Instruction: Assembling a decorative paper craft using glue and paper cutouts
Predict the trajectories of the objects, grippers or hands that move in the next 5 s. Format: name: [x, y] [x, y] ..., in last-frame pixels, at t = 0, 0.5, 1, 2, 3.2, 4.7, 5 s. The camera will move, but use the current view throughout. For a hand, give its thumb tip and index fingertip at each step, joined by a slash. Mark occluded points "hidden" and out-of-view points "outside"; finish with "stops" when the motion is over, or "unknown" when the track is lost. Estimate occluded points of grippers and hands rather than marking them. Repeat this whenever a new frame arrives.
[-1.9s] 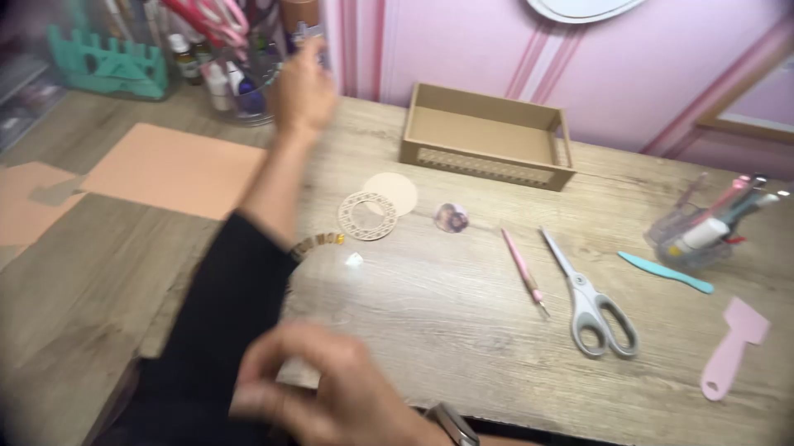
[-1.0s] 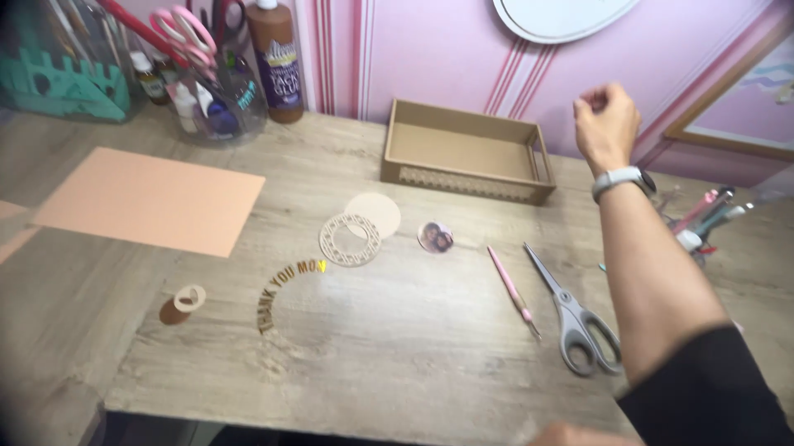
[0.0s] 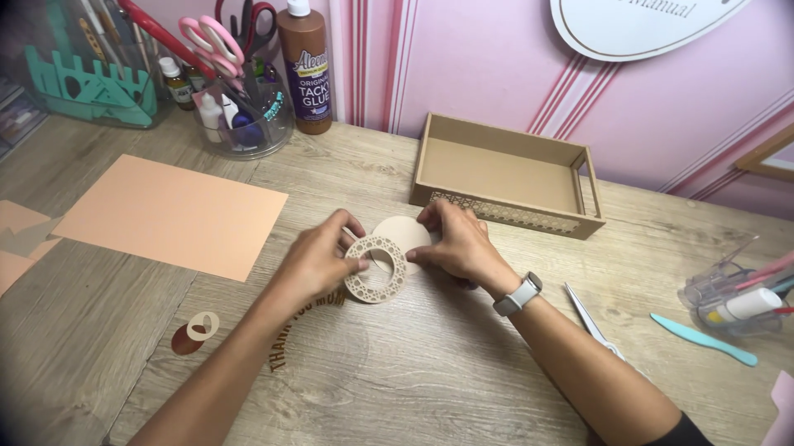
cream lattice paper ring: [375, 269] [446, 383] [463, 383] [389, 374] [452, 420] [441, 414] [440, 411]
solid cream paper circle: [401, 242] [413, 279] [427, 320] stops
small white glue bottle with yellow tip: [744, 307] [744, 307] [744, 307] [749, 311] [507, 399] [507, 419] [502, 431]
left hand: [364, 272]/[362, 242] [431, 372]/[430, 348] [439, 362]/[439, 345] [408, 358]/[413, 339] [457, 401]/[451, 362] [451, 395]/[445, 356] [451, 392]/[444, 356]
right hand: [411, 262]/[421, 223] [438, 310]/[444, 287] [488, 388]/[481, 363] [741, 299]/outside [506, 404]/[514, 384] [499, 420]/[505, 402] [494, 431]/[498, 411]

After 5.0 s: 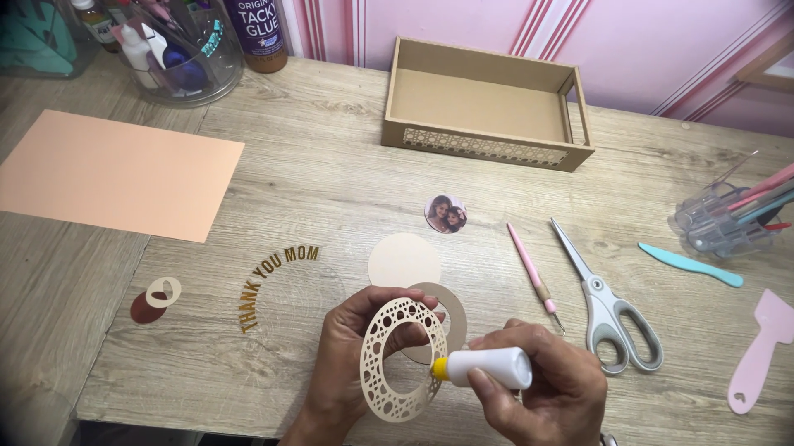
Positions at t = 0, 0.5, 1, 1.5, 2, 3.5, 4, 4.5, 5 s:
small white glue bottle with yellow tip: [484, 368] [471, 391] [452, 399] [449, 384] [456, 352] [483, 339] [497, 337] [485, 321] [473, 312]
left hand: [428, 336]/[420, 300] [429, 333]/[420, 299] [421, 328]/[420, 298] [428, 334]/[425, 303] [433, 343]/[427, 306] [433, 348]/[428, 315] [430, 340]/[426, 307] stops
right hand: [470, 371]/[475, 352] [452, 397]/[462, 371] [431, 407]/[441, 374] [430, 395]/[441, 360] [440, 359]/[453, 335] [469, 342]/[474, 326] [485, 338]/[493, 326] [472, 324]/[482, 307] [461, 316]/[472, 299]

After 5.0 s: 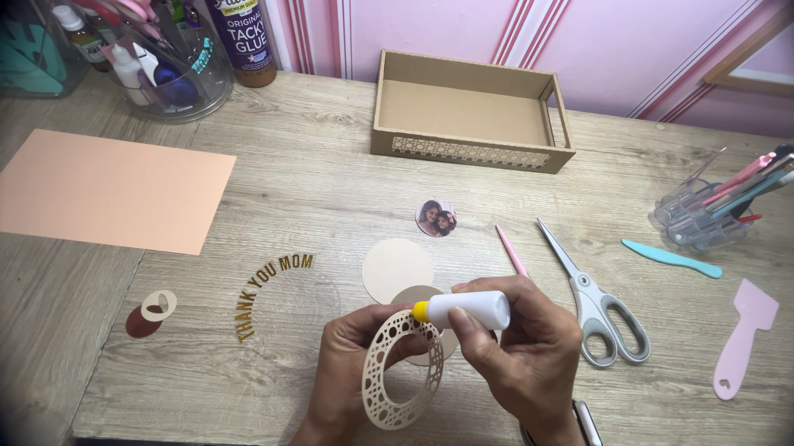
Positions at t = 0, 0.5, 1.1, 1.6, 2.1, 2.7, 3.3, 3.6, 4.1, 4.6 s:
cream lattice paper ring: [403, 369] [409, 369] [407, 360] [406, 352] [405, 356] [403, 318] [403, 316] [396, 315] [389, 315] [387, 319]
small white glue bottle with yellow tip: [464, 310] [447, 319] [432, 352] [427, 387] [434, 345] [475, 379] [457, 375] [466, 372] [471, 363] [478, 348]
left hand: [429, 347]/[421, 309] [428, 343]/[419, 309] [428, 343]/[421, 300] [426, 332]/[418, 298] [425, 337]/[416, 297] [409, 287]/[395, 256] [410, 288]/[396, 260] [407, 285]/[390, 256] [397, 286]/[381, 252] [400, 289]/[384, 257]
right hand: [453, 314]/[463, 297] [435, 325]/[446, 305] [418, 362]/[429, 335] [409, 398]/[418, 364] [418, 354]/[434, 329] [464, 385]/[470, 354] [444, 382]/[454, 354] [454, 377]/[460, 356] [460, 368]/[469, 349] [469, 350]/[477, 335]

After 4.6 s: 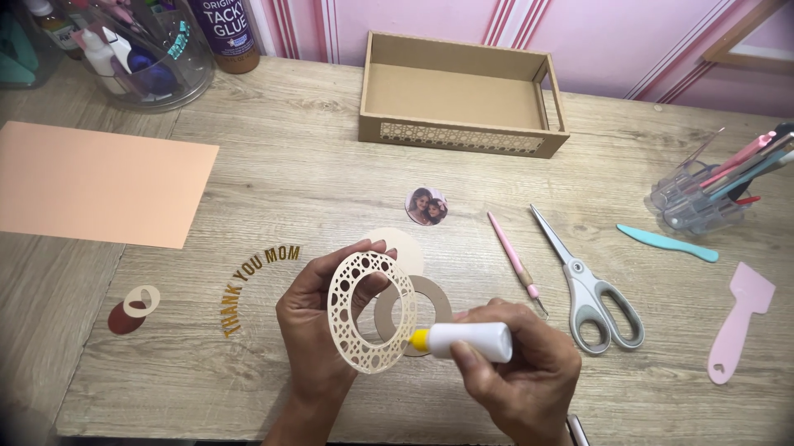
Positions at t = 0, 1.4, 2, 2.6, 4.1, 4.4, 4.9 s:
cream lattice paper ring: [371, 312] [371, 325] [374, 329] [375, 329] [384, 330] [387, 330] [383, 306]
small white glue bottle with yellow tip: [464, 341] [466, 309] [469, 296] [560, 290] [520, 259] [597, 246] [765, 191]
left hand: [384, 281]/[367, 248] [395, 297]/[377, 259] [401, 300]/[390, 263] [410, 307]/[404, 266] [423, 309]/[425, 277] [425, 312]/[426, 279] [399, 299]/[398, 259]
right hand: [455, 343]/[463, 327] [458, 311]/[467, 295] [462, 298]/[468, 282] [561, 296]/[556, 279] [509, 263]/[518, 243] [598, 250]/[590, 236] [754, 188]/[769, 196]

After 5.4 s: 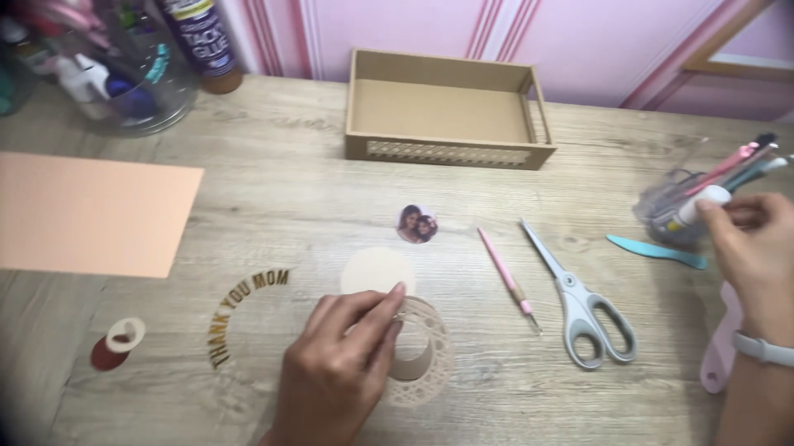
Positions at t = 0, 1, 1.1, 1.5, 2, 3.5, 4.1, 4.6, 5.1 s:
cream lattice paper ring: [409, 356] [420, 362] [420, 360] [519, 343] [444, 373] [442, 369] [442, 369] [431, 377] [412, 438]
plain brown paper ring: [408, 337] [408, 337] [408, 337] [418, 346] [440, 373] [444, 375] [444, 375] [433, 382] [415, 439]
left hand: [395, 319]/[404, 286] [407, 328]/[405, 285] [425, 345]/[401, 288] [419, 426]/[413, 385] outside/[416, 422] [430, 445]/[420, 407] outside/[427, 404] [422, 431]/[414, 406] outside
right hand: [705, 201]/[728, 204] [428, 336]/[433, 316] [432, 337]/[441, 311] [526, 314]/[534, 299] [453, 351]/[460, 330] [450, 345]/[456, 330] [469, 342]/[465, 326] [453, 355]/[447, 337] [432, 398]/[424, 358]

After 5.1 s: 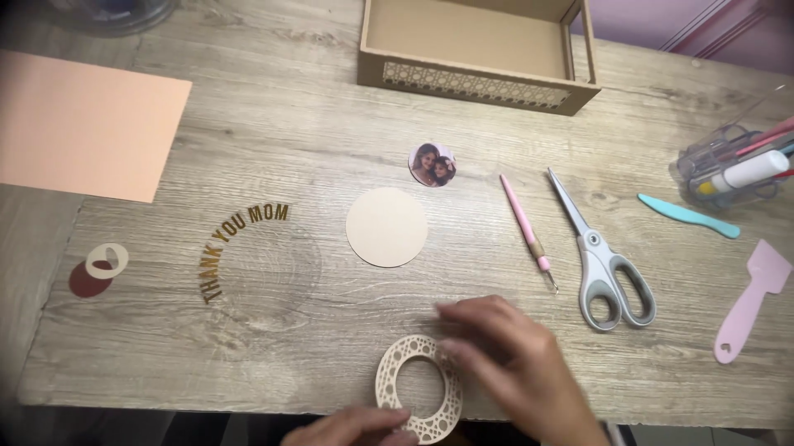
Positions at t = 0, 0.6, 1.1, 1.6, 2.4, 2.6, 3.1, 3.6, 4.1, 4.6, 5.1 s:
cream lattice paper ring: [419, 388] [492, 191] [486, 201] [481, 201] [475, 190] [480, 188] [471, 194] [458, 224] [456, 247] [454, 241] [444, 242]
plain brown paper ring: [419, 388] [492, 191] [486, 201] [481, 201] [475, 190] [480, 188] [471, 194] [458, 224] [455, 247] [454, 241] [444, 242]
left hand: [416, 428]/[410, 418] [457, 193]/[459, 147] [448, 199]/[450, 159] [447, 202]/[445, 159] [445, 197]/[437, 146] [455, 211]/[418, 123] [459, 224]/[442, 153] [442, 201]/[448, 196] [453, 216]/[456, 216] [449, 205]/[446, 213] [456, 208]/[450, 197]
right hand: [444, 350]/[437, 308] [534, 203]/[534, 174] [522, 210]/[529, 197] [523, 205]/[521, 201] [491, 235]/[497, 199] [486, 230]/[495, 200] [483, 227]/[492, 185] [497, 210]/[489, 206] [477, 219]/[474, 219] [472, 224]/[471, 219] [473, 232]/[471, 223]

